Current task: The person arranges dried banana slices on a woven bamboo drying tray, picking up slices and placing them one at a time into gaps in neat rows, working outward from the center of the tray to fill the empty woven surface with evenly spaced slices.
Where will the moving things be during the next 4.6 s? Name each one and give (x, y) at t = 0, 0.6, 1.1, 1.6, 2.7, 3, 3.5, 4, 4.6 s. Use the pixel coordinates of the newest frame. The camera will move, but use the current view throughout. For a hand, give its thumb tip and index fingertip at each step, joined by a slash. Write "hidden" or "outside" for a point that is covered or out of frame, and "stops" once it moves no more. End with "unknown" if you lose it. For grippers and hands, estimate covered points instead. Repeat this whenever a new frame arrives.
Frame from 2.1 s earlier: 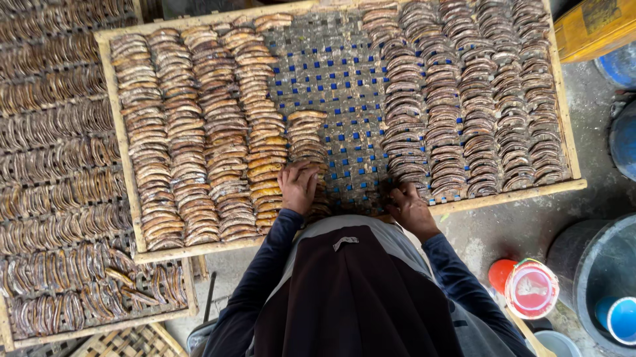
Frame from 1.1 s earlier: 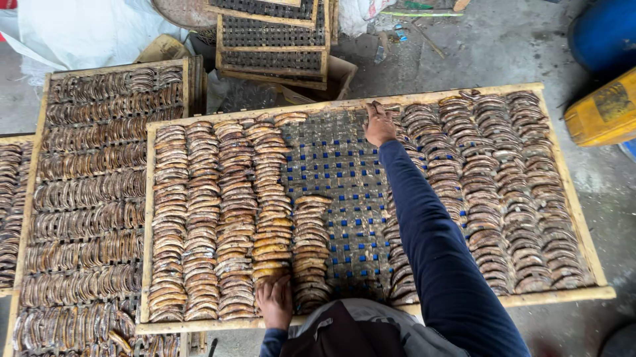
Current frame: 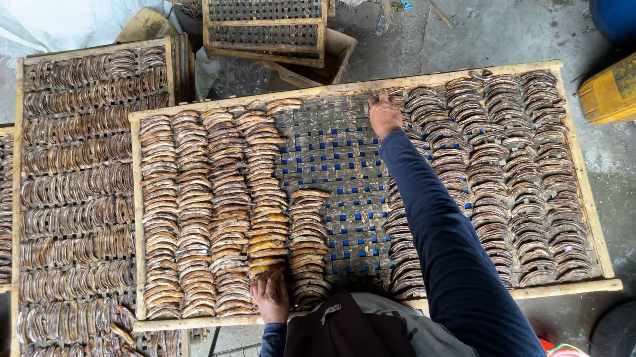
bunch of dried banana slices: (388, 96) (396, 101) (279, 183) (295, 182) (304, 180) stops
bunch of dried banana slices: (391, 119) (391, 119) (391, 119) (391, 119) (391, 119) (391, 119) (389, 117) (387, 117) (375, 123)
left hand: (281, 275)/(280, 269) (274, 274)/(273, 267) (283, 222)/(278, 212) (299, 200)/(293, 188) (295, 185)/(286, 174) (288, 182)/(282, 175) (291, 196)/(285, 188) (292, 191)/(285, 179) (292, 175)/(291, 172)
right hand: (371, 102)/(373, 96) (395, 97)/(398, 89) (287, 174)/(287, 169) (310, 175)/(311, 170) (320, 170)/(313, 172) (328, 163)/(322, 159) (366, 126)/(378, 114) (367, 124)/(375, 117) (365, 120)/(369, 119)

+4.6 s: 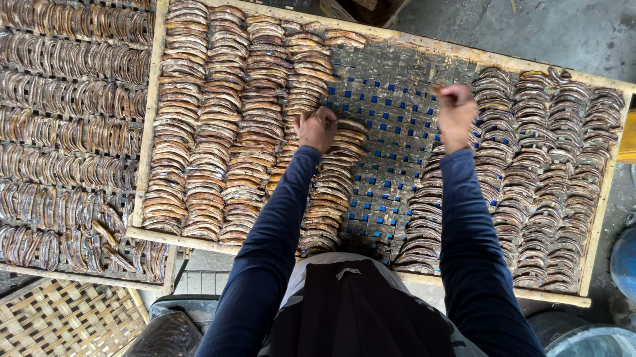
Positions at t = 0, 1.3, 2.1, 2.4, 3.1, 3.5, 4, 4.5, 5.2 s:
bunch of dried banana slices: (444, 91) (345, 112) (338, 118) stops
bunch of dried banana slices: (458, 108) (458, 108) (458, 108) (458, 108) (458, 108) (458, 108) (460, 105) (446, 100) (335, 107)
left hand: (334, 121)/(334, 118) (330, 123)/(327, 119) (324, 110)/(320, 108) (327, 109)/(314, 106) (326, 118)/(317, 113) (322, 117)/(316, 113) (324, 129)/(320, 127) (315, 126)/(307, 119) (322, 111)/(319, 104)
right hand: (436, 84)/(442, 85) (354, 112)/(354, 106) (347, 115)/(348, 110) (353, 115)/(352, 112) (358, 119)/(353, 113) (421, 103)/(434, 89) (438, 108)/(455, 104) (436, 89)/(442, 92) (341, 106)/(339, 97)

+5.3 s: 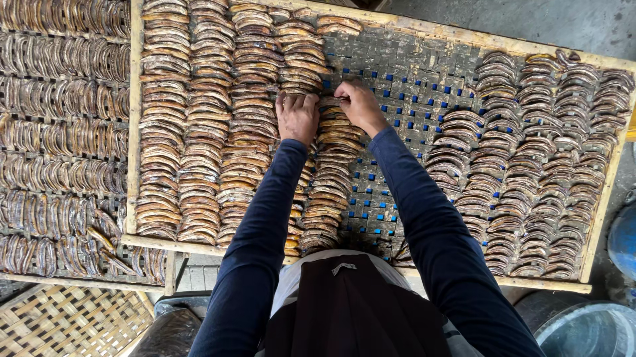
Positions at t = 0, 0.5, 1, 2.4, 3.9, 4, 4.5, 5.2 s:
bunch of dried banana slices: (462, 118) (462, 118) hidden (470, 125) (343, 84) stops
left hand: (316, 103)/(314, 97) (311, 97)/(312, 89) (311, 110)/(314, 100) (322, 120)/(318, 105) (325, 88)/(327, 77) (327, 88)/(327, 77) (310, 146)/(310, 138) (316, 163)/(317, 155)
right hand: (339, 100)/(336, 91) (340, 96)/(340, 93) (423, 111)/(442, 95) (463, 118)/(466, 118) (360, 89)/(363, 83) (363, 91)/(363, 88) (423, 152)/(446, 134) (424, 154)/(437, 150)

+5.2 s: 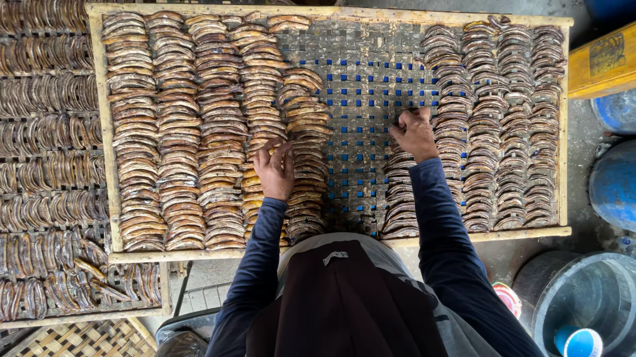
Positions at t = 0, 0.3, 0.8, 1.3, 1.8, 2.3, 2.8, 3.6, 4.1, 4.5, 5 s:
bunch of dried banana slices: (408, 119) (411, 119) (415, 117) (445, 109) (300, 64) (301, 56) (307, 54) (299, 57) stops
dried banana slice: hidden hidden hidden (386, 108) (386, 108) (386, 108) (386, 108) (386, 108) (386, 108) (362, 99) (332, 87)
dried banana slice: hidden hidden hidden hidden (412, 133) (412, 133) (412, 133) (412, 133) (412, 133) (412, 133) (327, 92)
left hand: (289, 151)/(288, 143) (291, 152)/(290, 144) (287, 157)/(287, 151) (282, 154)/(283, 147) (282, 136)/(283, 128) (301, 82)/(295, 67) (300, 78)/(297, 65) (291, 66)/(293, 54) (287, 68)/(289, 55) (305, 98)/(306, 88) (333, 96)/(330, 77)
right hand: (391, 131)/(402, 124) (395, 128)/(401, 122) (400, 132)/(406, 126) (442, 107)/(443, 105) (311, 62)/(309, 55) (317, 63)/(316, 58) (327, 59)/(328, 56) (314, 57)/(310, 52) (343, 78)/(343, 65) (367, 117)/(378, 113) (337, 76)/(330, 71)

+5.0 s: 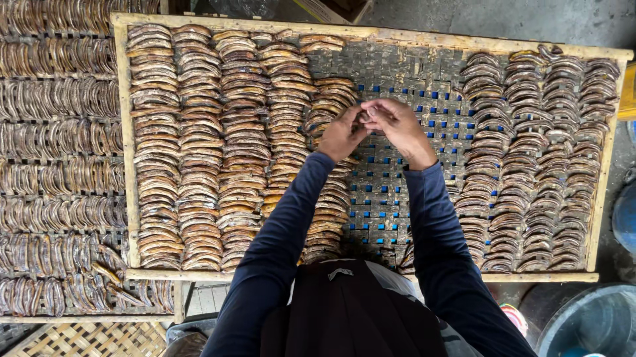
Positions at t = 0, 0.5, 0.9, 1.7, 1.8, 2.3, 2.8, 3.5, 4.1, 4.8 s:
dried banana slice: (364, 117) (361, 131) (364, 90) (330, 76) stops
dried banana slice: (358, 121) (339, 117) (318, 116) (297, 126) (304, 121) (322, 67) (333, 65) stops
bunch of dried banana slices: (481, 62) (481, 62) (481, 62) (481, 62) (481, 62) (481, 62) (481, 62) (480, 61) (482, 63) (504, 52)
left hand: (364, 127)/(363, 106) (342, 115)/(345, 103) (313, 115)/(314, 105) (294, 124)/(291, 116) (292, 117)/(292, 108) (308, 68)/(306, 60) (307, 79)/(308, 70) (293, 155)/(293, 149) (290, 164)/(291, 159) (293, 165)/(293, 160)
right hand: (372, 110)/(365, 104) (363, 132)/(367, 131) (362, 93)/(367, 75) (342, 68)/(335, 69) (347, 61)/(340, 60) (333, 59)/(329, 55) (370, 70)/(365, 64) (450, 66)/(467, 49) (462, 71)/(468, 68) (501, 47)/(499, 46)

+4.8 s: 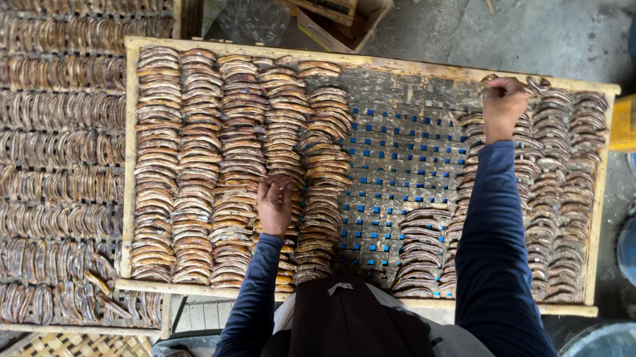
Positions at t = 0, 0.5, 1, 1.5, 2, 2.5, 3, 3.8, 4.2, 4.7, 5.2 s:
bunch of dried banana slices: (494, 84) (312, 80) (321, 82) (323, 82) (323, 82) (323, 82) (323, 82) hidden hidden hidden hidden
dried banana slice: (319, 68) (319, 68) (319, 68) (319, 68) (312, 73) (358, 70) (362, 74) hidden hidden hidden hidden
dried banana slice: hidden hidden hidden hidden hidden hidden hidden (409, 274) (409, 274) (419, 265) (434, 262)
left hand: (287, 185)/(287, 180) (282, 184)/(282, 178) (283, 185)/(282, 180) (282, 188)/(281, 182) (280, 188)/(280, 181) (278, 194)/(277, 188) (283, 203)/(284, 197) (349, 265)/(352, 259) (303, 268)/(306, 263) (278, 282)/(280, 277) (273, 285)/(274, 280)
right hand: (491, 79)/(490, 79) (324, 73)/(320, 71) (330, 78)/(331, 72) (333, 72)/(333, 70) (311, 71)/(311, 67) (362, 71)/(366, 62) (393, 104)/(393, 96) (392, 295)/(398, 272) (382, 291)/(400, 271) (408, 284)/(409, 277) (439, 282)/(440, 280)

